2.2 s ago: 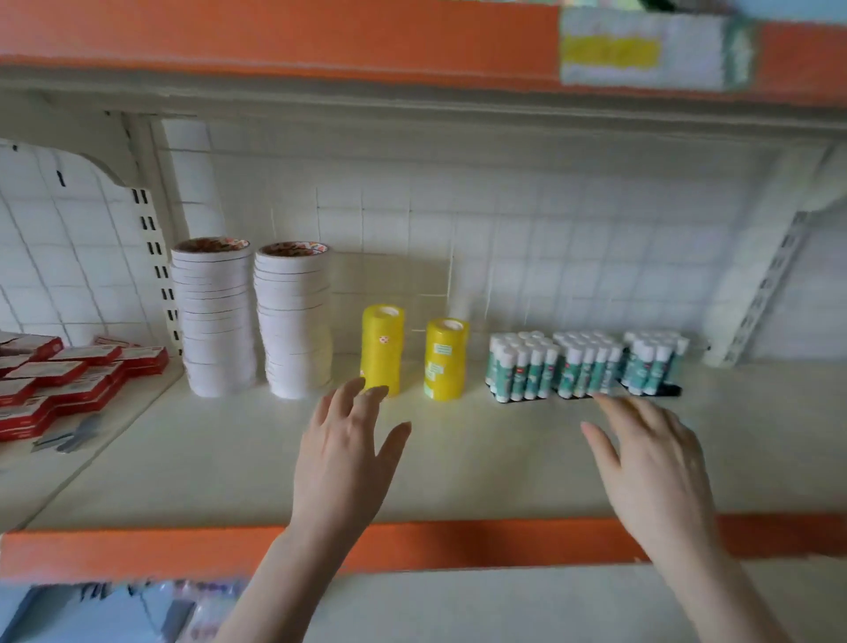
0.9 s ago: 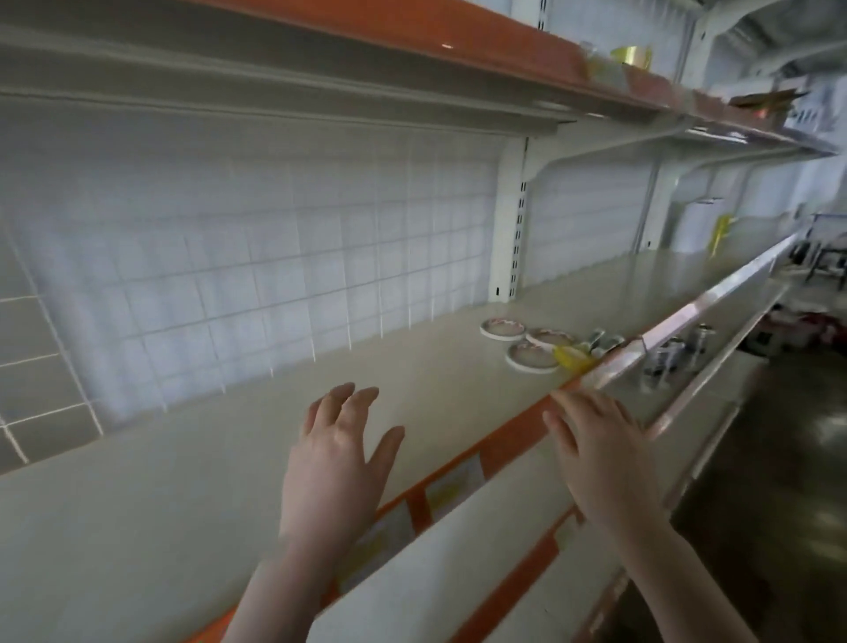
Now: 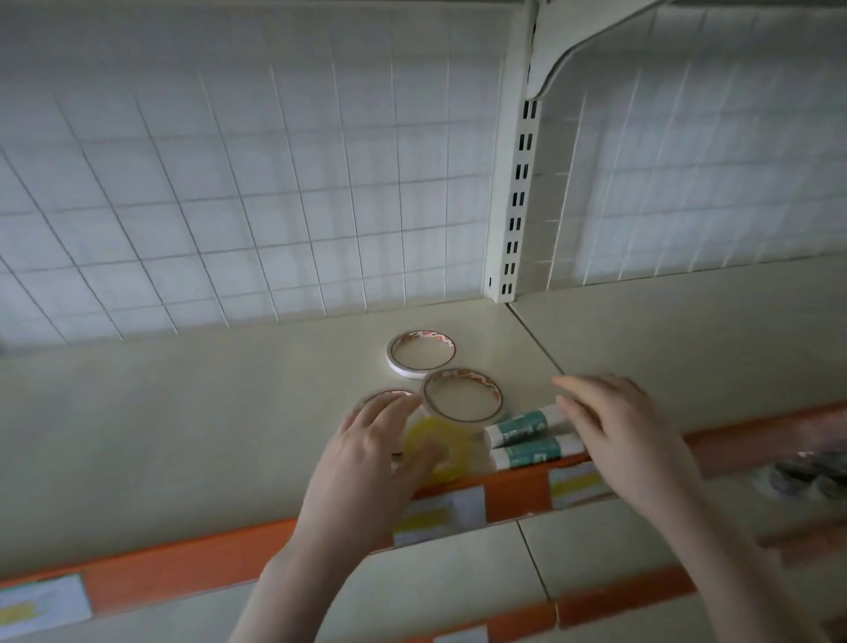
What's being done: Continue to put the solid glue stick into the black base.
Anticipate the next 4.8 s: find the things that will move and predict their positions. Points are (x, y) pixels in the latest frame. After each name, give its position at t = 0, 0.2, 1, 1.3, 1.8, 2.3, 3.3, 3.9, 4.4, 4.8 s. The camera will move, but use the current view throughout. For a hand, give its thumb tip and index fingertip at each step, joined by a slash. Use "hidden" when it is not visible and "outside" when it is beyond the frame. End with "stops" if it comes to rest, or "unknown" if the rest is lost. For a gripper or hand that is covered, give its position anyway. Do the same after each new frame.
yellow tape roll: (438, 447) (438, 447) (429, 446) (424, 442) (242, 439) outside outside outside outside outside
green and white glue stick: (525, 426) (525, 426) (522, 426) (526, 414) (401, 399) outside outside outside outside outside
left hand: (441, 444)/(425, 401) (453, 451)/(441, 412) (462, 479)/(440, 413) (459, 466)/(430, 403) (279, 452)/(257, 393) outside outside outside outside outside
right hand: (564, 405)/(558, 382) (547, 408)/(534, 383) (535, 420)/(533, 410) (536, 407)/(534, 391) (387, 378)/(387, 355) outside outside outside outside outside

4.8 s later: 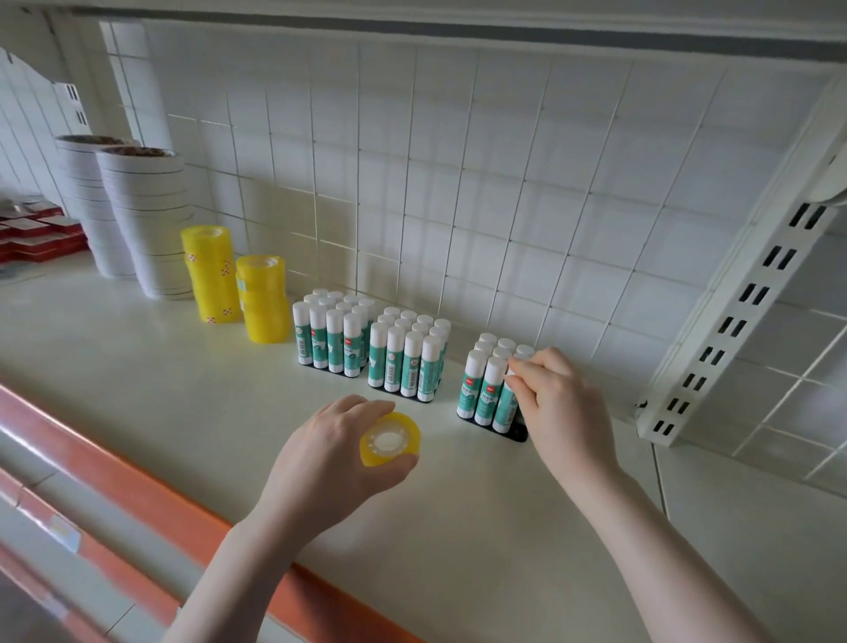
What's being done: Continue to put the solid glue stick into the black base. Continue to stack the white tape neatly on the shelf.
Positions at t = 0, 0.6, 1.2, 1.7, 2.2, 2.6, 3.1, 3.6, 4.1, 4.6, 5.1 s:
yellow tape roll: (389, 441) (229, 401) (82, 312) (226, 248) (261, 253) (267, 256) (267, 255) (257, 254) stops
left hand: (417, 460)/(400, 399) (249, 416)/(251, 360) (93, 323)/(110, 273) (235, 254)/(239, 218) (270, 254)/(270, 226) (278, 253)/(277, 233) (279, 258)/(276, 231) (269, 266)/(264, 226) (222, 347)/(224, 298) (369, 516)/(385, 437) outside
right hand: (517, 379)/(516, 378) (407, 414)/(411, 398) (243, 383)/(265, 360) (282, 423)/(286, 394) (280, 409)/(285, 391) (286, 406)/(290, 389) (293, 418)/(292, 394) (302, 431)/(303, 402) (347, 462)/(365, 437) outside unknown

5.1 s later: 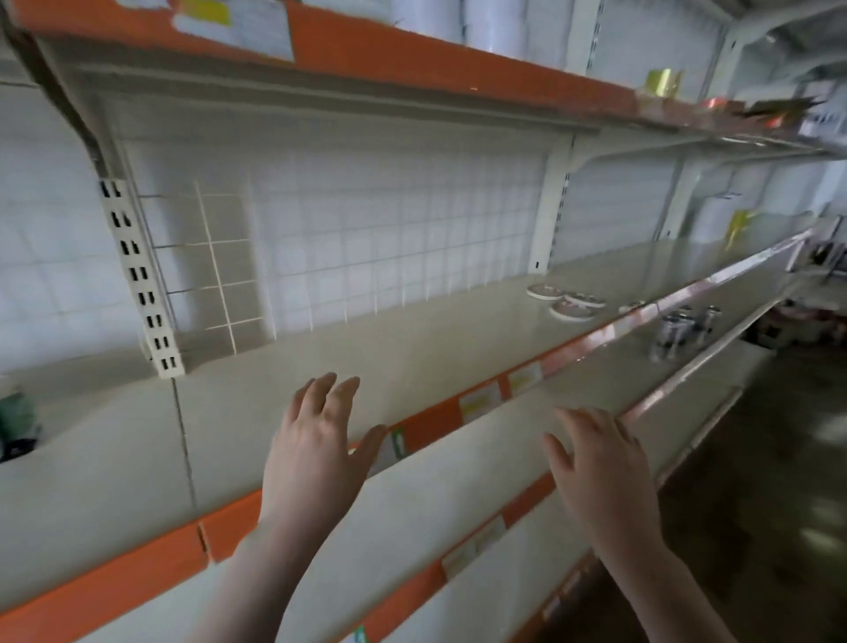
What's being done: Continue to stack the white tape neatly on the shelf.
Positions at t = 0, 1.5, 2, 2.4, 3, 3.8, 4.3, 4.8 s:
white tape roll: (585, 300) (606, 285) (616, 274) (620, 275) (600, 279) (407, 337) (96, 402) outside
white tape roll: (572, 312) (572, 312) (572, 312) (575, 312) (551, 309) (308, 412) outside outside
left hand: (380, 427)/(350, 389) (569, 303)/(543, 289) (590, 305)/(574, 289) (603, 312)/(585, 315) (579, 313)/(572, 312) (368, 418)/(355, 415) outside outside
right hand: (548, 446)/(557, 424) (588, 309)/(600, 308) (606, 299)/(612, 293) (611, 301)/(617, 294) (591, 303)/(596, 297) (413, 364)/(406, 365) (110, 433)/(100, 439) outside

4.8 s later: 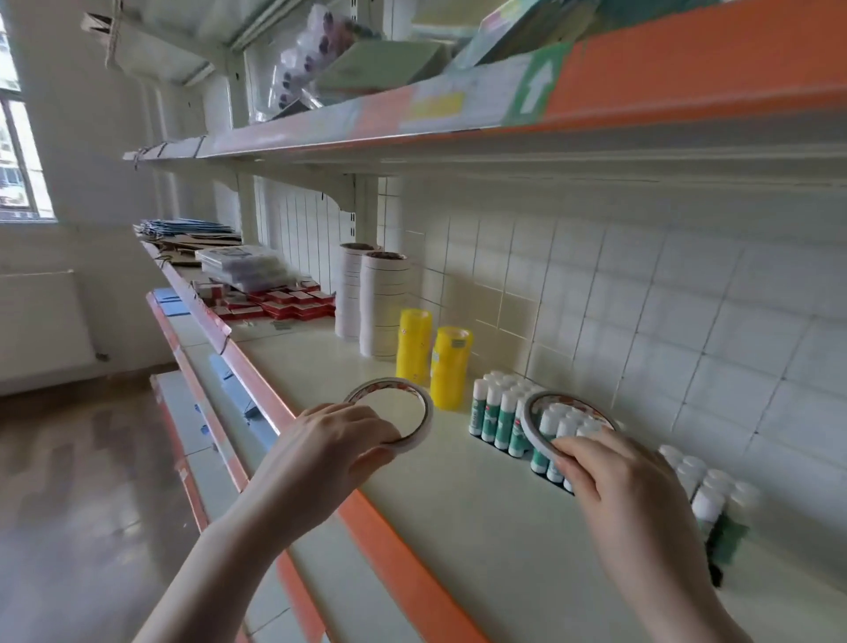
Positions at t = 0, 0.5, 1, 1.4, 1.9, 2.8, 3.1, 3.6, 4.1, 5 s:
white tape roll: (569, 427) (390, 309) (364, 252) (376, 245) stops
white tape roll: (388, 415) (284, 309) (282, 279) (296, 265) (303, 258) (355, 239) stops
left hand: (398, 452)/(399, 446) (272, 323)/(280, 328) (269, 291)/(278, 296) (284, 275)/(291, 280) (290, 268)/(297, 273) (348, 245)/(356, 243) (350, 246)/(355, 247) (351, 247)/(359, 245) (355, 247)/(362, 245) (311, 281)/(321, 269)
right hand: (565, 462)/(562, 465) (380, 325)/(385, 329) (362, 264)/(361, 264) (375, 248)/(376, 252) (375, 254)/(374, 254) (370, 285)/(381, 287) (378, 297)/(384, 294) (379, 305)/(385, 302) (383, 313)/(389, 310) (381, 349)/(402, 349)

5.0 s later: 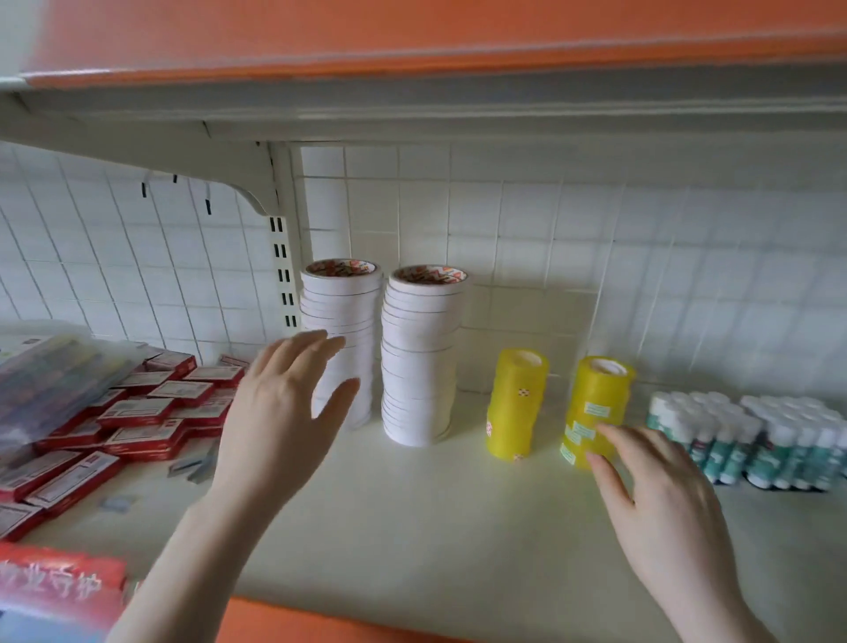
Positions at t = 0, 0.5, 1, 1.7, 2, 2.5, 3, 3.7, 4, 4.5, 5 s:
left hand: (350, 379)/(335, 345) (722, 571)/(663, 498) outside unknown
right hand: (591, 452)/(598, 433) outside unknown

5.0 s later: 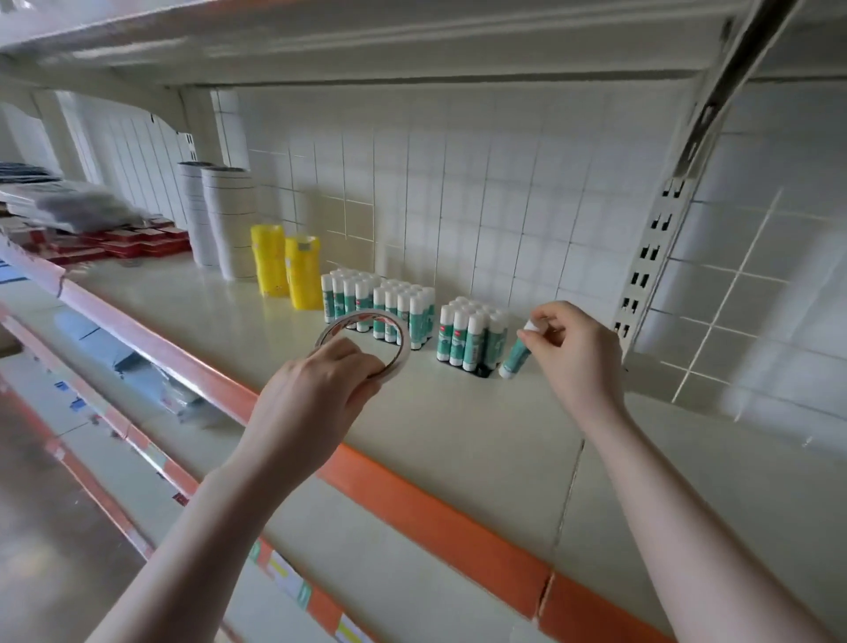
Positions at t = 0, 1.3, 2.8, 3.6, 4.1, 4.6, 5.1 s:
green and white glue stick: (521, 349) (485, 348) hidden hidden hidden hidden hidden
white tape roll: (363, 346) (350, 317) (205, 159) (244, 174) (236, 171) (243, 173) (244, 173)
left hand: (375, 385)/(378, 380) (350, 334)/(353, 337) (176, 161)/(186, 162) (211, 173)/(227, 169) (205, 183)/(204, 174) (214, 189)/(209, 174) (215, 192)/(209, 172)
right hand: (522, 333)/(531, 326) (493, 327)/(494, 321) (224, 278)/(227, 280) (235, 270)/(247, 270) (232, 270)/(252, 260) (226, 264)/(273, 251) (223, 255)/(266, 240)

